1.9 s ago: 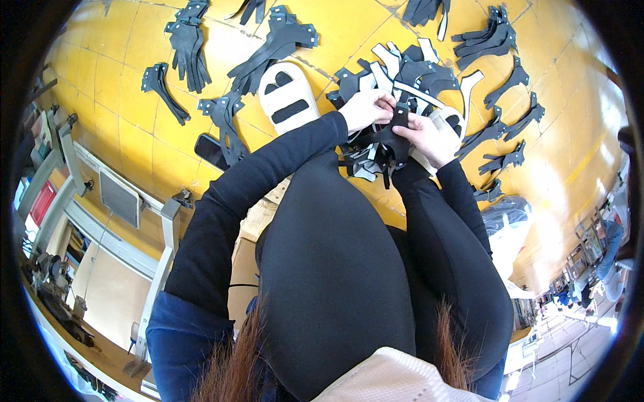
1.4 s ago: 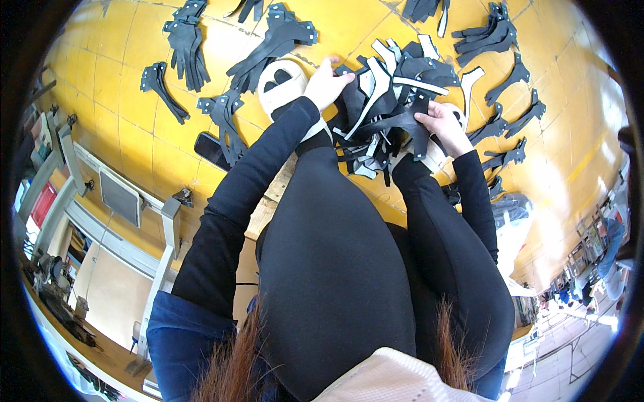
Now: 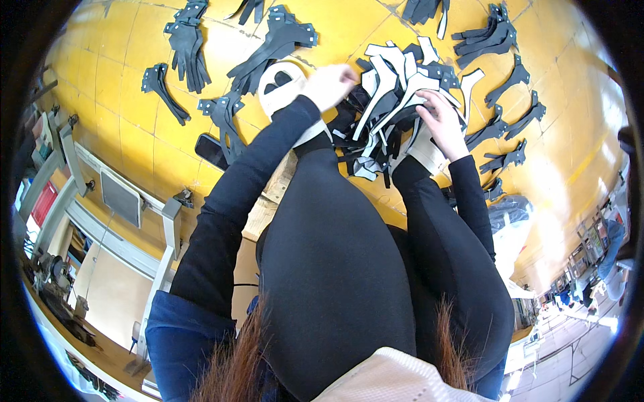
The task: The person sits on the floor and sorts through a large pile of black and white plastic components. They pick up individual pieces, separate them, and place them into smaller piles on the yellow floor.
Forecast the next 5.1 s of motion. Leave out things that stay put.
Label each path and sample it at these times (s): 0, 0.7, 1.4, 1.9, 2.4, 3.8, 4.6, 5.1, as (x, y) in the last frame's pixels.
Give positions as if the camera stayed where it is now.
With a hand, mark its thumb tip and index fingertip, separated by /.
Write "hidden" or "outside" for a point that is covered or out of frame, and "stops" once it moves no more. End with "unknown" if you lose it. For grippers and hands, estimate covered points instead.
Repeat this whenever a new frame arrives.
black Y-shaped strap: hidden hidden (360, 55) (356, 51) (347, 46) (328, 61) (350, 61) (351, 46)
black Y-shaped strap: (411, 113) (403, 106) (401, 97) (402, 94) (424, 92) hidden hidden hidden
black Y-shaped strap: hidden hidden hidden hidden hidden hidden (422, 91) (471, 114)
left hand: (354, 87)/(355, 85) (335, 101)/(335, 90) (356, 76)/(365, 73) (352, 71)/(364, 69) (345, 68)/(354, 66) (322, 83)/(327, 84) (341, 77)/(350, 80) (353, 64)/(364, 58)
right hand: (419, 110)/(418, 94) (408, 111)/(404, 96) (417, 108)/(409, 104) (418, 107)/(411, 101) (442, 102)/(434, 97) (467, 104)/(465, 97) (439, 87)/(441, 84) (484, 117)/(487, 109)

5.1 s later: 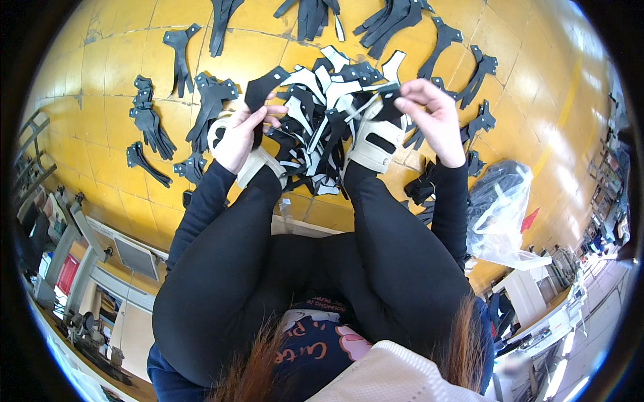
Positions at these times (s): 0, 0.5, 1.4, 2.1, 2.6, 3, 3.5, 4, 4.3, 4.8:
black Y-shaped strap: (258, 91) (277, 98) (273, 117) (231, 102) (233, 106) (234, 107) (233, 107) (236, 108) stops
black Y-shaped strap: (388, 106) (327, 131) (337, 124) (337, 124) (335, 126) (325, 125) hidden hidden hidden hidden
left hand: (263, 107)/(274, 96) (277, 109)/(296, 104) (281, 128)/(282, 130) (245, 103)/(239, 123) (249, 107)/(244, 125) (250, 109)/(245, 127) stops
right hand: (397, 104)/(399, 94) (336, 121)/(334, 114) (361, 84)/(360, 79) (352, 83)/(349, 76) (341, 121)/(342, 115) (328, 119)/(324, 113) (330, 119)/(331, 116) (318, 118)/(314, 112) (314, 115)/(307, 108) (319, 116)/(306, 107)

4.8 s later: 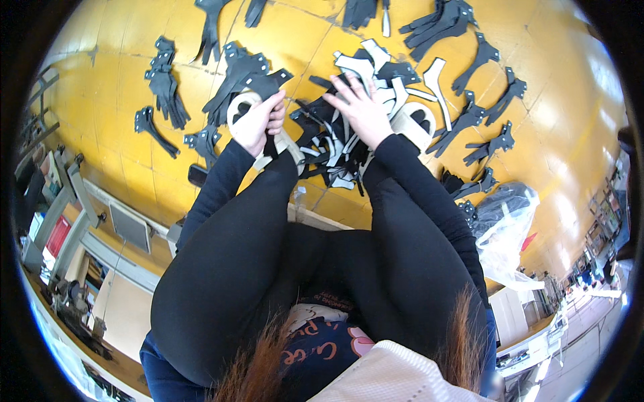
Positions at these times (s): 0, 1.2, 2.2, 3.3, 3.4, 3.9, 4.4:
black Y-shaped strap: hidden (323, 105) (382, 109) (400, 84) (400, 84) (390, 91) hidden
right hand: (347, 107)/(336, 96) (334, 119)/(339, 106) (411, 124)/(406, 114) (374, 120)/(369, 115) (375, 123)/(369, 115) (389, 99)/(388, 87) (377, 146)/(366, 141)

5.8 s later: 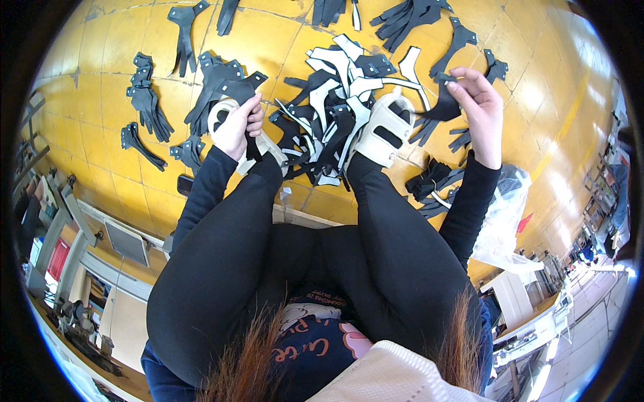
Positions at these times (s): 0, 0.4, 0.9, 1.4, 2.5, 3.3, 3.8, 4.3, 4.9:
black Y-shaped strap: hidden (244, 88) (245, 88) (246, 87) (261, 93) (263, 94) (278, 111) (290, 115) (293, 105)
black Y-shaped strap: (446, 104) (350, 119) (350, 119) hidden hidden hidden hidden hidden hidden
black Y-shaped strap: hidden hidden (358, 82) (375, 108) (371, 104) (375, 103) (359, 123) (352, 98) (362, 108)
right hand: (449, 87)/(448, 75) (362, 88)/(365, 75) (357, 84)/(354, 76) (396, 112)/(381, 108) (386, 108)/(389, 102) (384, 114)/(390, 99) (377, 123)/(369, 118) (369, 104)/(365, 91) (381, 103)/(383, 97)

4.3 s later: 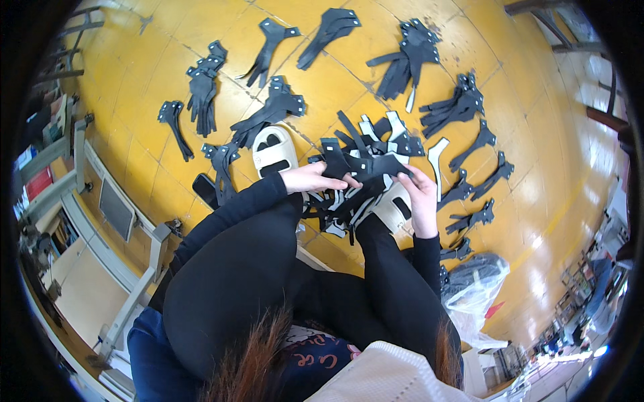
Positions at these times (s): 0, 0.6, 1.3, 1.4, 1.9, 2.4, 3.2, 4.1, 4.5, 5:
black Y-shaped strap: (337, 164) (335, 155) (299, 177) (298, 173) (305, 166) (309, 165) (302, 172) (277, 155) stops
black Y-shaped strap: (387, 167) (387, 177) (392, 179) (392, 175) (397, 170) (398, 169) (398, 182) (386, 176) stops
left hand: (346, 187)/(357, 186) (337, 169)/(331, 166) (296, 182)/(288, 184) (294, 179)/(288, 180) (299, 173)/(293, 175) (303, 170)/(298, 171) (293, 167)/(289, 165) (274, 145)/(269, 145) stops
right hand: (400, 176)/(399, 165) (404, 178)/(407, 173) (408, 182)/(412, 177) (407, 177)/(412, 173) (409, 173)/(413, 170) (413, 170)/(415, 166) (416, 183)/(416, 186) (391, 177)/(391, 173) stops

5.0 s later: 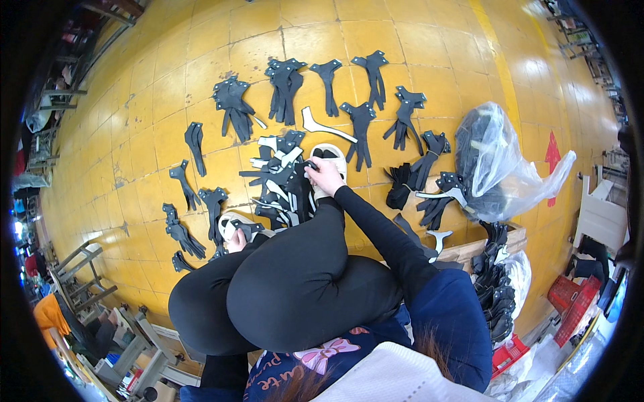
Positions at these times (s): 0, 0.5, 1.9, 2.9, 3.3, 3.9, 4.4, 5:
black Y-shaped strap: (301, 173) (302, 172) (306, 175) (304, 171) (304, 171) (302, 172) (309, 169) (314, 165)
right hand: (307, 169)/(306, 167) (306, 169)/(307, 168) (311, 169)/(310, 167) (308, 170)/(308, 168) (307, 170)/(308, 169) (313, 167)/(312, 165) (316, 165)/(315, 163) (321, 160)/(320, 158)

